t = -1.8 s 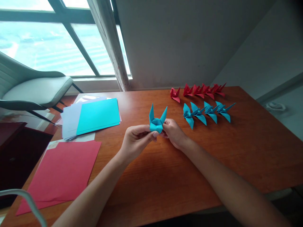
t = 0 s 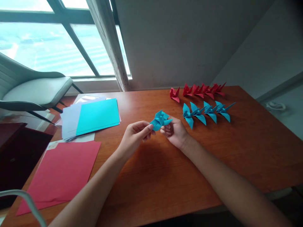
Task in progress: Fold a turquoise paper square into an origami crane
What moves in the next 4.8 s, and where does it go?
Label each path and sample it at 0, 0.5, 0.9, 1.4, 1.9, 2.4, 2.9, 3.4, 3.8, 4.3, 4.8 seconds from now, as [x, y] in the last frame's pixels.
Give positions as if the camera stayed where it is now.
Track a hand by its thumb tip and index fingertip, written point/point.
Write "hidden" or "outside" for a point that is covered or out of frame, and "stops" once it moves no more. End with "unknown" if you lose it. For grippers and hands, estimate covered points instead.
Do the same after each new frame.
turquoise origami crane: [160, 121] [153, 120] [152, 118] [149, 123] [149, 123] [155, 132] [151, 132] [148, 133] [148, 135] [146, 123] [155, 130]
left hand: [155, 125]/[154, 133] [146, 122]/[138, 132] [137, 113]/[139, 114] [153, 129]/[148, 114] [151, 130]/[149, 116] [157, 136]/[159, 126] [148, 122]/[149, 119] [149, 124]/[148, 124] [150, 124]/[150, 125] [133, 116]/[135, 117] [154, 128]/[155, 124]
right hand: [163, 118]/[169, 124] [167, 111]/[160, 111] [161, 117]/[161, 114] [165, 111]/[159, 116] [159, 119]/[157, 119] [159, 117]/[158, 114] [157, 120]/[157, 118] [158, 122]/[155, 120] [156, 123]/[154, 123] [156, 121]/[154, 119] [156, 122]/[155, 122]

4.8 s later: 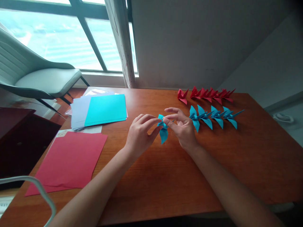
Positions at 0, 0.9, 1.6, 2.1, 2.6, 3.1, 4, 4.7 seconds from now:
turquoise origami crane: [163, 128] [160, 128] [161, 130] [159, 127] [162, 138] [163, 143] [162, 145] [159, 148]
left hand: [162, 126]/[163, 123] [160, 123]/[158, 123] [162, 125]/[159, 126] [159, 124]/[161, 124] [166, 130]/[163, 133] [168, 135]/[165, 136] [169, 136]/[166, 137] [167, 139]/[165, 140]
right hand: [164, 120]/[164, 120] [177, 111]/[169, 115] [173, 115]/[167, 117] [173, 114]/[168, 117] [171, 120]/[167, 121] [168, 132]/[167, 131] [169, 134]/[169, 132] [167, 141]/[168, 138]

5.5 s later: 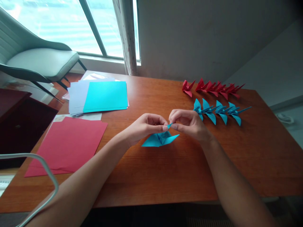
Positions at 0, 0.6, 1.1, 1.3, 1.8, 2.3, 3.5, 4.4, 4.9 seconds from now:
turquoise origami crane: [160, 139] [161, 137] [160, 137] [161, 137] [161, 135] [162, 137] [166, 130] [163, 136] [163, 136]
left hand: [172, 130]/[168, 130] [170, 131]/[166, 132] [168, 128]/[166, 131] [171, 129]/[167, 131] [173, 128]/[168, 128] [170, 128]/[167, 130] [171, 123]/[167, 122] [172, 129]/[167, 129] [172, 129]/[167, 129]
right hand: [171, 128]/[172, 126] [168, 126]/[169, 127] [168, 125]/[169, 127] [168, 124]/[169, 126] [168, 123]/[170, 124] [168, 125]/[170, 127] [167, 121]/[168, 119] [170, 124]/[171, 124] [168, 125]/[170, 124]

